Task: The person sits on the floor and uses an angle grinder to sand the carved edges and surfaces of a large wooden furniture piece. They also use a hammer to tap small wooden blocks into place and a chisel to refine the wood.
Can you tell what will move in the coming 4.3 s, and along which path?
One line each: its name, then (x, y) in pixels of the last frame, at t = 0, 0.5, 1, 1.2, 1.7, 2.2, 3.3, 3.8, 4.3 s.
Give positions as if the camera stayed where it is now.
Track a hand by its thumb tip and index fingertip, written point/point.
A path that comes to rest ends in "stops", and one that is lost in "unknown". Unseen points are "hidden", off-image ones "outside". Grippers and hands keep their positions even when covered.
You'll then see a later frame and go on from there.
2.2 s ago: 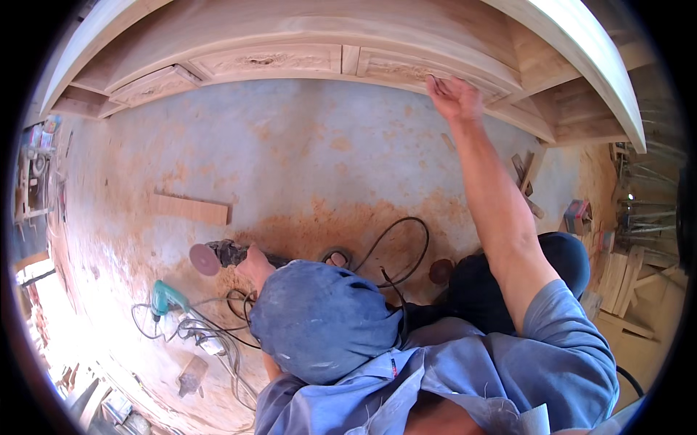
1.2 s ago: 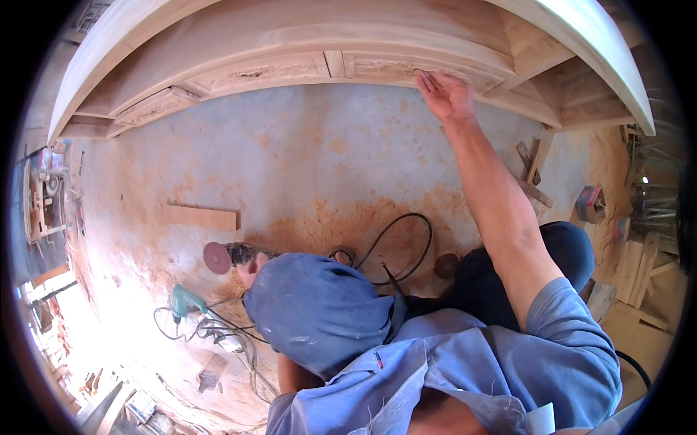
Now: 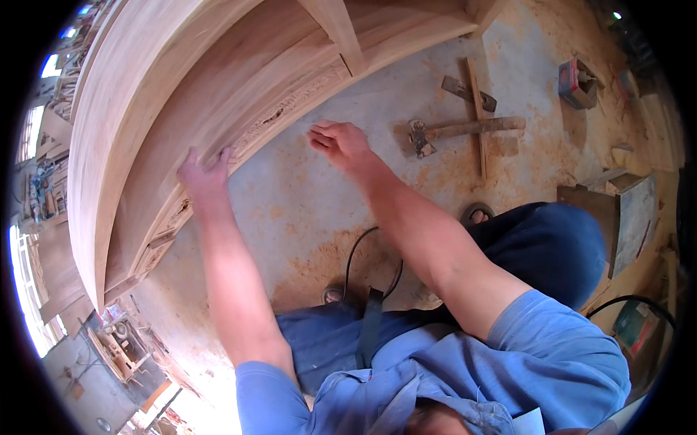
angle grinder with orange sanding disc: hidden (278, 320) (278, 320) (278, 320) (278, 320) (278, 320) (278, 320) (283, 316) (211, 322)
carved wooden drawer: (278, 112) (277, 118) (286, 112) (282, 104) (266, 122) stops
left hand: (195, 144)/(198, 147) (163, 293)/(166, 279) (270, 353)/(272, 345) (281, 343)/(286, 336) (211, 255)/(217, 242) (178, 200)/(184, 196) (190, 219)/(192, 214) (286, 307)/(291, 310) (224, 336)/(220, 315)
right hand: (320, 128)/(317, 123) (276, 122)/(284, 118) (288, 115)/(296, 107) (286, 97)/(291, 92) (253, 126)/(237, 107) (265, 118)/(221, 90) (268, 121)/(219, 86) (264, 114)/(217, 91) (250, 359)/(238, 339)

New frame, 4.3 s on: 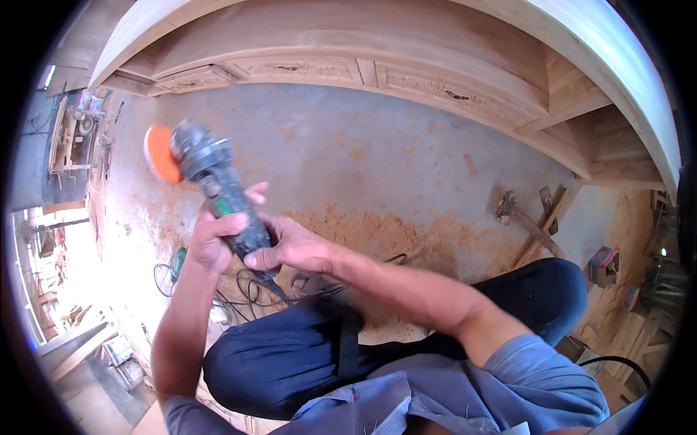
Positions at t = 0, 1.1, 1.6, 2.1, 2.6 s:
angle grinder with orange sanding disc: (218, 190) (369, 212) (345, 198) (330, 187) (366, 203)
left hand: (240, 219)/(249, 193) (216, 203)/(208, 194) (212, 203)/(208, 195) (169, 128)/(176, 127) (276, 64)/(284, 64)
right hand: (249, 267)/(239, 233) (370, 248)/(373, 238) (324, 234)/(322, 231) (311, 213)/(310, 211) (345, 227)/(342, 219)

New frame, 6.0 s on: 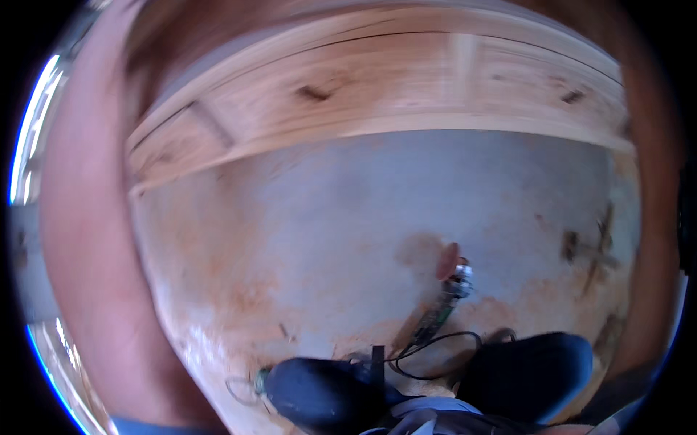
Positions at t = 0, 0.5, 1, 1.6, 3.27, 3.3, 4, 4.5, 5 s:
angle grinder with orange sanding disc: (444, 301) (444, 301) (444, 301) (444, 301) (487, 335) (491, 334) (367, 384) (228, 308) (207, 240)
carved wooden drawer: (316, 92) (316, 92) (316, 92) (316, 92) (313, 168) (315, 175) (272, 177) stops

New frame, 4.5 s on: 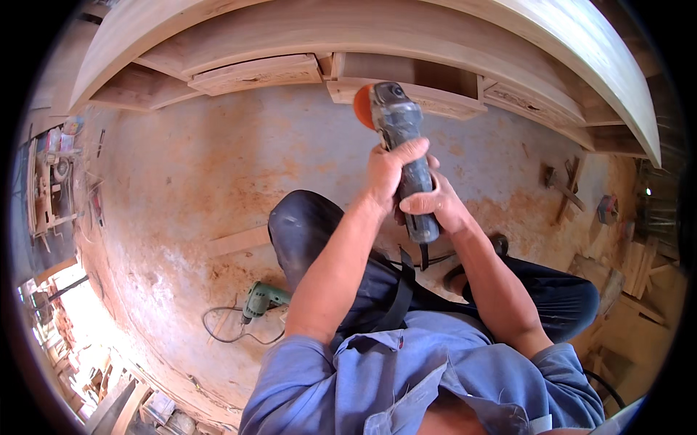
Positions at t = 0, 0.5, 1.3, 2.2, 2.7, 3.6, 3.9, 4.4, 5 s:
angle grinder with orange sanding disc: (406, 152) (368, 120) (494, 150) (497, 154) (414, 130) (385, 126) (447, 137) (499, 150) (492, 147)
left hand: (420, 141)/(422, 147) (384, 106)/(385, 110) (507, 157)/(498, 158) (510, 161)/(500, 163) (432, 125)/(429, 130) (400, 117)/(401, 121) (465, 136)/(460, 141) (514, 155)/(506, 156) (507, 151)/(500, 156)
right hand: (407, 205)/(400, 179) (366, 155)/(366, 145) (478, 187)/(474, 178) (481, 191)/(480, 177) (412, 170)/(409, 163) (385, 166)/(383, 147) (441, 177)/(437, 165) (487, 184)/(482, 175) (481, 182)/(477, 173)

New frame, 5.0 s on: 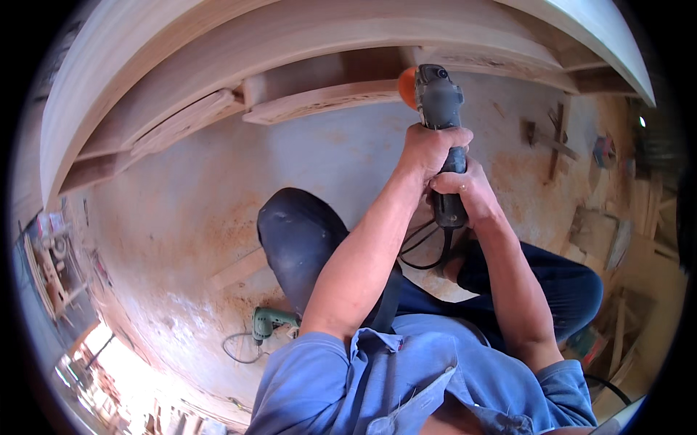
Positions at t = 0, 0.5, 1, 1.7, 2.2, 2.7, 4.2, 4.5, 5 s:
angle grinder with orange sanding disc: (443, 136) (297, 143) (297, 145) (483, 149) (483, 177) (473, 165) (453, 163) (460, 161) (507, 160)
carved wooden drawer: (327, 100) (327, 100) (327, 100) (327, 100) (327, 100) (343, 62) (352, 99) stops
left hand: (466, 133)/(460, 139) (313, 124)/(318, 128) (310, 126)/(314, 129) (499, 133)/(495, 147) (426, 147)/(434, 149) (302, 53)/(313, 50) (311, 108)/(317, 102) (448, 167)/(447, 165) (502, 149)/(506, 156)
right hand: (438, 182)/(435, 167) (305, 185)/(305, 170) (302, 188)/(304, 174) (470, 185)/(465, 174) (468, 212)/(464, 200) (455, 195)/(471, 184) (446, 200)/(468, 173) (461, 201)/(465, 181) (499, 192)/(493, 173)

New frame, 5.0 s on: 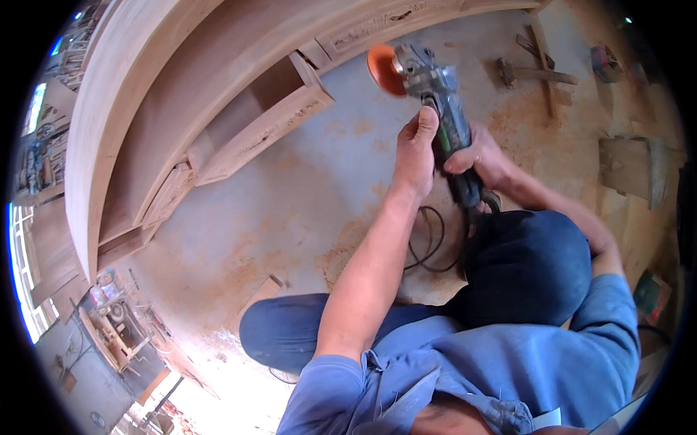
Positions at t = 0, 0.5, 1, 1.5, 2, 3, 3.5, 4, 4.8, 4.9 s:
angle grinder with orange sanding disc: (446, 120) (413, 142) (394, 138) (390, 138) (393, 135) (428, 117) (470, 137) (466, 141) (445, 142) (441, 147)
carved wooden drawer: (261, 137) (261, 137) (261, 137) (261, 137) (261, 137) (261, 137) (246, 106) (254, 107) stops
left hand: (427, 110)/(447, 115) (398, 114)/(411, 130) (402, 119)/(400, 132) (399, 122)/(399, 133) (400, 117)/(400, 130) (305, 135)/(308, 133) (237, 115)/(239, 113) (425, 134)/(433, 136) (432, 120)/(450, 135) (415, 124)/(443, 135)
right hand: (449, 164)/(440, 142) (424, 173)/(406, 165) (407, 161)/(388, 160) (405, 160)/(388, 161) (408, 155)/(391, 159) (444, 139)/(418, 131) (489, 173)/(462, 156) (481, 171)/(456, 157) (468, 170)/(441, 165) (463, 173)/(435, 168)

